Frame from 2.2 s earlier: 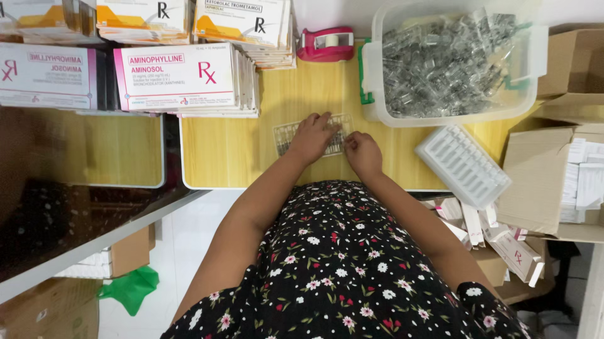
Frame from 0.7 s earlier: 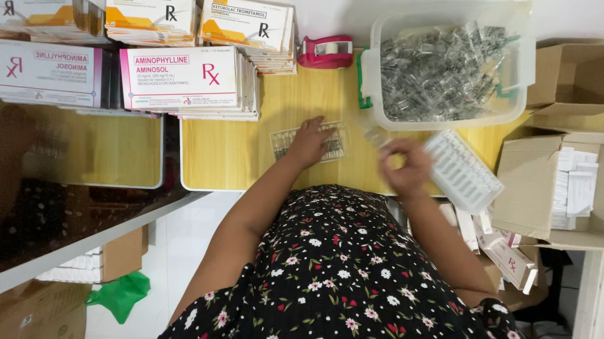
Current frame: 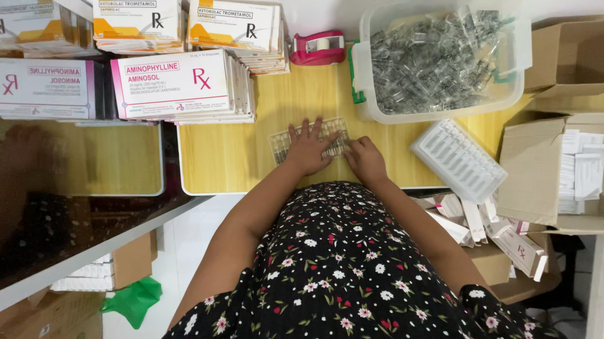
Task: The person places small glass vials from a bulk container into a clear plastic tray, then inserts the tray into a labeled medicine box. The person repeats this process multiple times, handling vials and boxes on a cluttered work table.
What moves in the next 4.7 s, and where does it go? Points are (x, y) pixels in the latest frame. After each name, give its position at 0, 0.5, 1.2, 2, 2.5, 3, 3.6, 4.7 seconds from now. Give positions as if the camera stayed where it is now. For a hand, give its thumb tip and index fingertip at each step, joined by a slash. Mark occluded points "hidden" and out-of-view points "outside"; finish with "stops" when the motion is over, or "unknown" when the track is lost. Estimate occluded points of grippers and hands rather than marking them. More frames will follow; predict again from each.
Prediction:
folded white paper leaflet: hidden hidden hidden (553, 156) (569, 159) (384, 147) (297, 144) (297, 134)
right hand: (345, 153)/(347, 142) (352, 167)/(354, 140) (490, 198)/(489, 174) (518, 159)/(544, 156) (586, 163)/(590, 165) (426, 136)/(431, 123) (316, 138)/(321, 122) (456, 210)/(473, 211)

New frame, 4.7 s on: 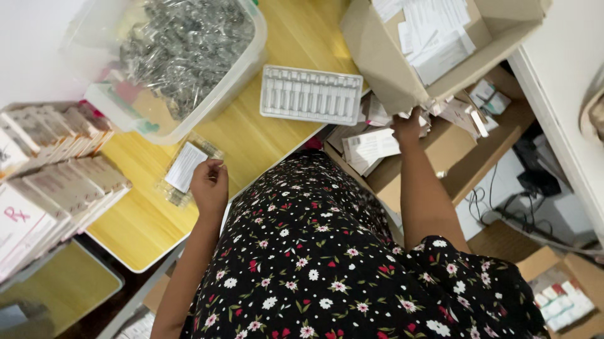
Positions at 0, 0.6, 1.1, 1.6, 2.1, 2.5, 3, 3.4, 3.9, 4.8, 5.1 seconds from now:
pink and white Aminophylline box: (406, 118) (415, 120) (401, 140) (195, 160) (150, 158) (151, 171) (168, 179) (218, 156) (228, 156) (232, 153) (238, 151)
left hand: (224, 166)/(221, 163) (219, 168)/(217, 167) (233, 155)/(227, 144) (144, 189)/(158, 165) (114, 202)/(104, 182) (147, 241)/(110, 196) (143, 226)/(108, 205) (198, 189)/(167, 168) (221, 171)/(195, 147) (201, 166)/(180, 149) (196, 149)/(200, 143)
right hand: (396, 112)/(413, 101) (430, 127)/(446, 115) (453, 150)/(479, 127) (267, 160)/(252, 165) (218, 138)/(186, 114) (196, 154)/(185, 115) (219, 169)/(207, 138) (241, 157)/(244, 126) (228, 192)/(207, 157) (224, 162)/(213, 152) (225, 164)/(214, 154)

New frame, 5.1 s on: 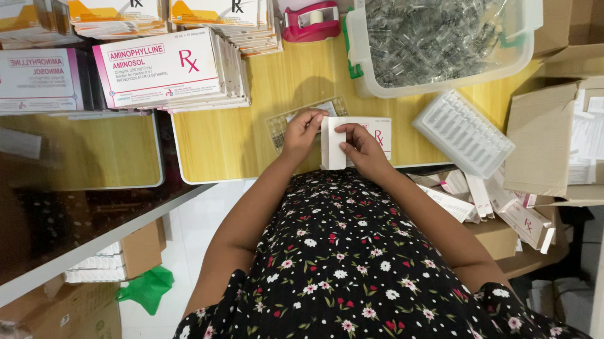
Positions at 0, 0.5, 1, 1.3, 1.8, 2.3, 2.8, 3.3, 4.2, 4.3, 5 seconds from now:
left hand: (321, 118)/(325, 115) (325, 112)/(331, 106) (328, 140)/(324, 127) (326, 138)/(323, 132) (316, 120)/(317, 124) (320, 147)/(318, 137) (325, 144)/(317, 144) (321, 144)/(319, 138) (319, 137)/(316, 137) (317, 135)/(317, 135) (315, 131)/(319, 136)
right hand: (341, 146)/(337, 132) (344, 140)/(342, 125) (345, 134)/(345, 118) (344, 134)/(343, 119) (340, 140)/(338, 125) stops

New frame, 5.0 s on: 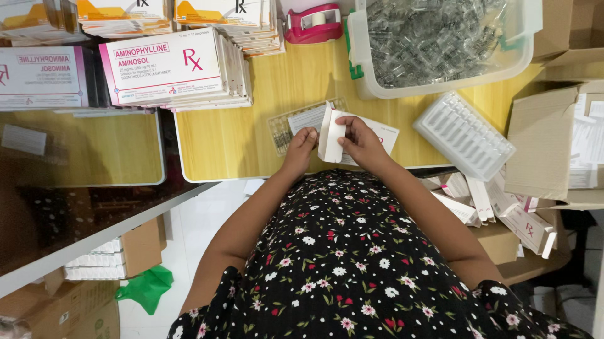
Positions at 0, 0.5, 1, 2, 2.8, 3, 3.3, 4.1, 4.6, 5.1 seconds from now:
clear plastic vial tray: (308, 126) (308, 126) (308, 126) (308, 126) (308, 126) (308, 126) (308, 126) (280, 131) (292, 133) (288, 128)
folded white paper leaflet: (310, 121) (310, 121) (310, 121) (310, 121) (310, 121) (310, 121) (310, 121) (285, 127) (295, 132) (291, 125)
pink and white Aminophylline box: (361, 140) (360, 141) (364, 146) (361, 139) (362, 135) (362, 135) (364, 137) (370, 137) stops
left hand: (315, 132)/(319, 138) (314, 129)/(318, 133) (289, 104)/(292, 107) (224, 147)/(223, 145) (218, 156)/(217, 158) (227, 161)/(224, 158) (267, 144)/(256, 144) (240, 137)/(241, 131) (246, 133)/(247, 126) (241, 127)/(243, 120)
right hand: (339, 141)/(337, 124) (339, 143)/(338, 126) (343, 150)/(339, 133) (346, 140)/(343, 121) (349, 133)/(349, 114) (350, 134)/(349, 114) (353, 136)/(352, 116) (350, 137)/(350, 119) stops

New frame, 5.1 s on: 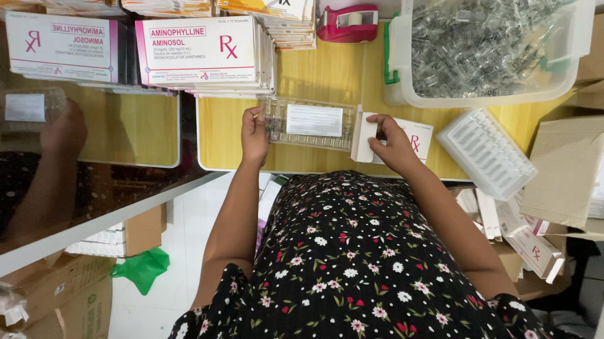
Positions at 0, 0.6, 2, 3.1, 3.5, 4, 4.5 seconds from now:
clear plastic vial tray: (310, 123) (312, 128) (321, 128) (376, 130) (386, 135) hidden hidden
pink and white Aminophylline box: (394, 140) (396, 142) (367, 131) (389, 127) (391, 131) (391, 130) (382, 129)
left hand: (262, 117)/(264, 110) (264, 120)/(266, 113) (311, 128)/(308, 120) (376, 160)/(372, 118) (384, 165)/(383, 108) (397, 164)/(390, 105) (390, 150)/(383, 108)
right hand: (370, 141)/(370, 122) (367, 141)/(368, 122) (336, 134)/(335, 116) (393, 127)/(404, 96) (391, 132)/(410, 103) (395, 128)/(401, 103) (392, 132)/(399, 98)

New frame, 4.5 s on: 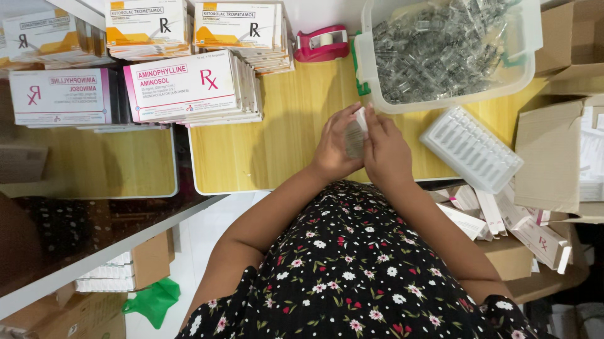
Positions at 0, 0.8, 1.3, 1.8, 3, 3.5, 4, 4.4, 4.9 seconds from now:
pink and white Aminophylline box: (358, 135) (346, 137) (344, 139) (347, 139) (309, 154) (239, 125) (187, 82) (190, 78) (190, 78)
left hand: (369, 153)/(354, 115) (358, 157)/(346, 118) (356, 153)/(346, 115) (355, 156)/(342, 119) (302, 155)/(277, 135) (184, 124)/(180, 116) (123, 96)/(129, 91) (136, 94)/(123, 91) (345, 151)/(342, 146)
right hand: (367, 136)/(368, 104) (358, 139)/(354, 114) (355, 141)/(351, 115) (366, 145)/(360, 126) (329, 184)/(318, 164) (311, 154)/(307, 116) (251, 124)/(253, 81) (258, 138)/(255, 91) (394, 170)/(392, 160)

